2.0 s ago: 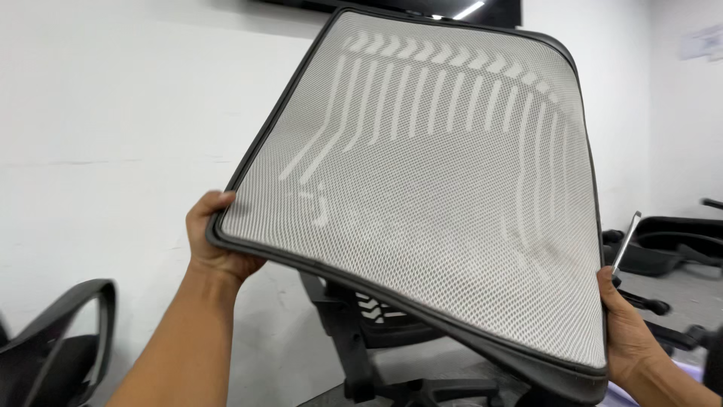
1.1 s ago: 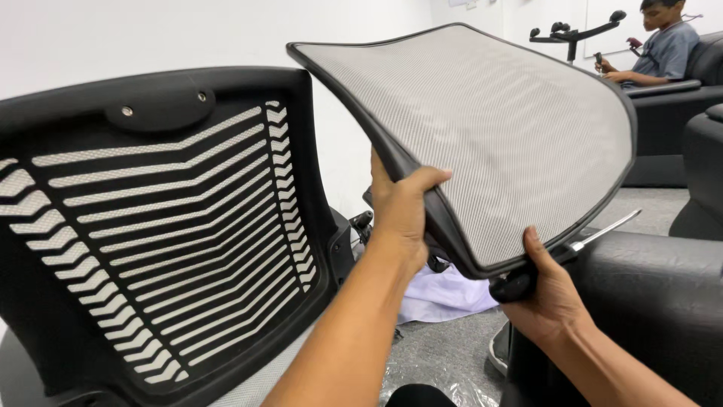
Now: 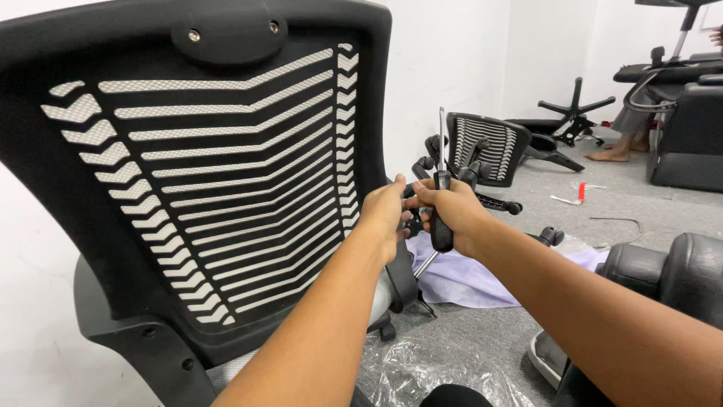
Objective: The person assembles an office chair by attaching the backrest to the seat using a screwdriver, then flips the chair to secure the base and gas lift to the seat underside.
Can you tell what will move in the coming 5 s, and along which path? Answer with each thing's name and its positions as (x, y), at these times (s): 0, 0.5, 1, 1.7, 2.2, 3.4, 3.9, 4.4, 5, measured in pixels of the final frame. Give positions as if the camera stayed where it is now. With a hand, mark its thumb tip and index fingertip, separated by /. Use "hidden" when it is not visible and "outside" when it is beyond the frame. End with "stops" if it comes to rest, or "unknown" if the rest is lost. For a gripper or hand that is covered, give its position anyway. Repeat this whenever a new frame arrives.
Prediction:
black-handled screwdriver: (442, 184) (410, 221) (343, 294) (261, 369) (267, 366) (352, 341) (341, 347) (360, 317) (359, 314)
office chair with slatted black back and grey seat: (249, 220) (249, 220) (249, 220) (282, 237) (287, 228) (253, 250) (255, 253) (242, 256) (225, 256)
left hand: (400, 177)/(412, 189) (367, 200)/(374, 206) (314, 259)/(320, 258) (198, 345)/(166, 377) (219, 334)/(170, 368) (172, 368)/(113, 402) (72, 371)/(70, 400) (146, 352)/(17, 358) (114, 373)/(2, 366)
right hand: (416, 185)/(413, 188) (386, 215)/(388, 227) (334, 298)/(333, 301) (256, 383)/(253, 372) (257, 386)/(264, 366) (347, 352)/(346, 338) (334, 349)/(335, 348) (358, 323)/(359, 315) (359, 321)/(358, 305)

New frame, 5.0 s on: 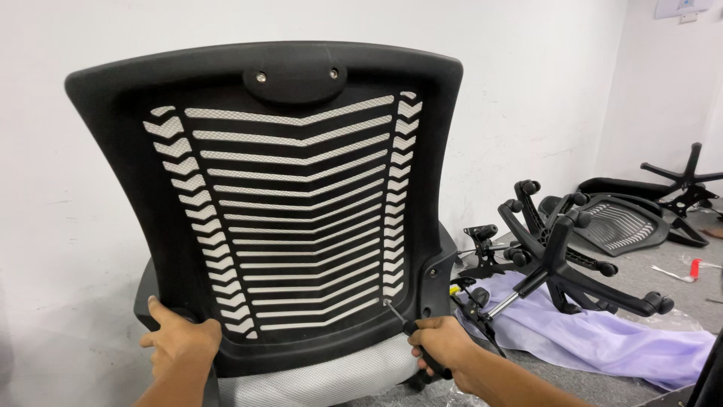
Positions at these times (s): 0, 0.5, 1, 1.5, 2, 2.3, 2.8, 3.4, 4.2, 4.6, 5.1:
black-handled screwdriver: (415, 335) (419, 343) (455, 326) (483, 318) (479, 324) (480, 322) (470, 309) (475, 325) (470, 329) stops
office chair with slatted black back and grey seat: (307, 254) (285, 257) (275, 260) (283, 247) (283, 249) (283, 248) (282, 252) stops
left hand: (210, 332)/(143, 304) (198, 334)/(127, 309) (375, 284)/(363, 275) (436, 302)/(416, 277) (429, 298)/(401, 278) (424, 313)/(398, 269) (421, 278)/(404, 278) (425, 287)/(399, 276) (430, 290)/(401, 283) stops
right hand: (413, 340)/(414, 327) (422, 351)/(417, 334) (464, 330)/(457, 336) (494, 328)/(483, 323) (488, 331)/(477, 326) (488, 328)/(479, 324) (477, 317)/(465, 317) (490, 343)/(479, 324) (484, 335)/(476, 339) (474, 340)/(467, 334) (477, 347)/(482, 330)

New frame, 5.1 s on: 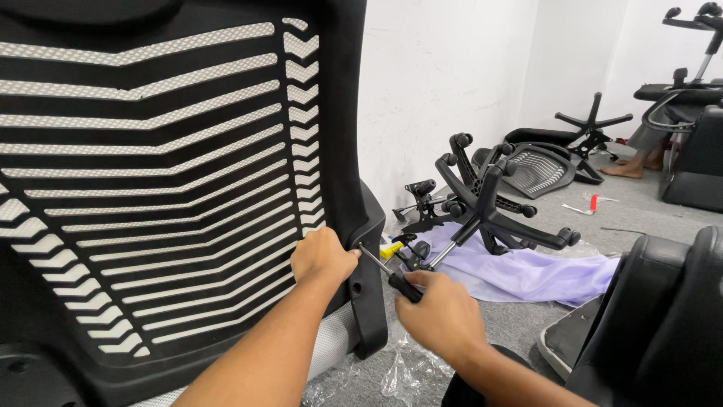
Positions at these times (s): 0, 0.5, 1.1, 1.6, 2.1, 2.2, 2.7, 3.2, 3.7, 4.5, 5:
right hand: (407, 302)/(412, 285) (401, 292)/(399, 300) (403, 290)/(400, 297) (412, 311)/(405, 269) (403, 289)/(400, 293) (406, 291)/(402, 292) (416, 283)/(419, 287) (411, 298)/(413, 278) (402, 305)/(410, 289) (417, 300)/(420, 276) (405, 295)/(406, 306)

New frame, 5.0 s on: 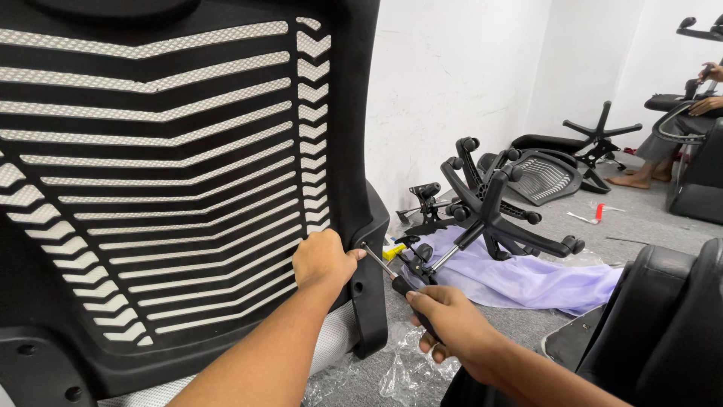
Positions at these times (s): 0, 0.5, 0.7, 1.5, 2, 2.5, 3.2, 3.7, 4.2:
right hand: (410, 297)/(411, 307) (422, 289)/(433, 287) (417, 283)/(418, 299) (414, 286)/(416, 300) (421, 282)/(427, 305) (414, 305)/(419, 278) (419, 305)/(425, 285) (405, 302)/(408, 305) (420, 302)/(430, 287)

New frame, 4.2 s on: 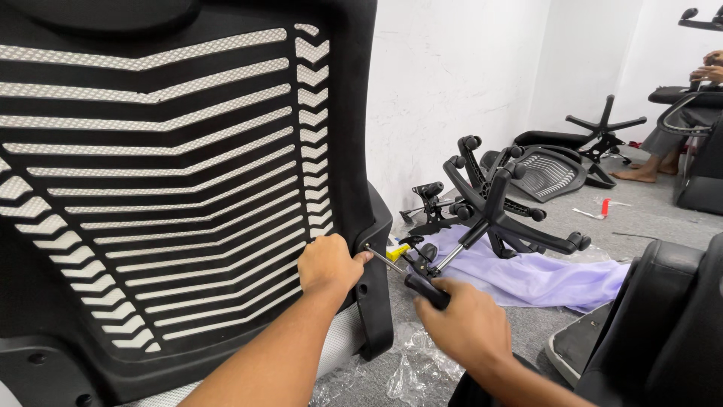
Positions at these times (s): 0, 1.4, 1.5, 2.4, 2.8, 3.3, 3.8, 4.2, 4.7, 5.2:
black-handled screwdriver: (413, 280) (410, 282) (409, 285) (405, 285) (412, 280) (407, 283) (409, 284) (407, 294) (410, 289) (414, 286)
right hand: (426, 303)/(436, 289) (425, 315)/(428, 283) (419, 306)/(431, 291) (415, 306)/(422, 295) (425, 291)/(429, 303) (426, 318)/(421, 279) (423, 314)/(430, 293) (419, 314)/(423, 313) (428, 325)/(429, 292) (430, 321)/(438, 294)

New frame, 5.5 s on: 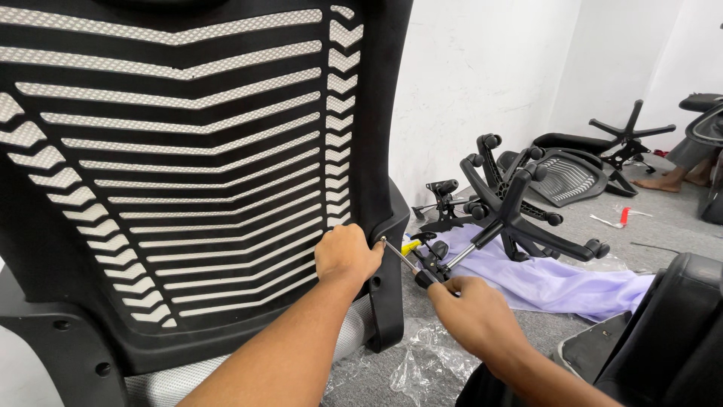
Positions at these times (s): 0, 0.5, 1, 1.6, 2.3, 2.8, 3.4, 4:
right hand: (437, 299)/(446, 297) (434, 304)/(448, 283) (439, 304)/(448, 278) (433, 306)/(442, 280) (438, 307)/(446, 282) (435, 310)/(447, 287) (436, 295)/(443, 283) (440, 287)/(435, 294)

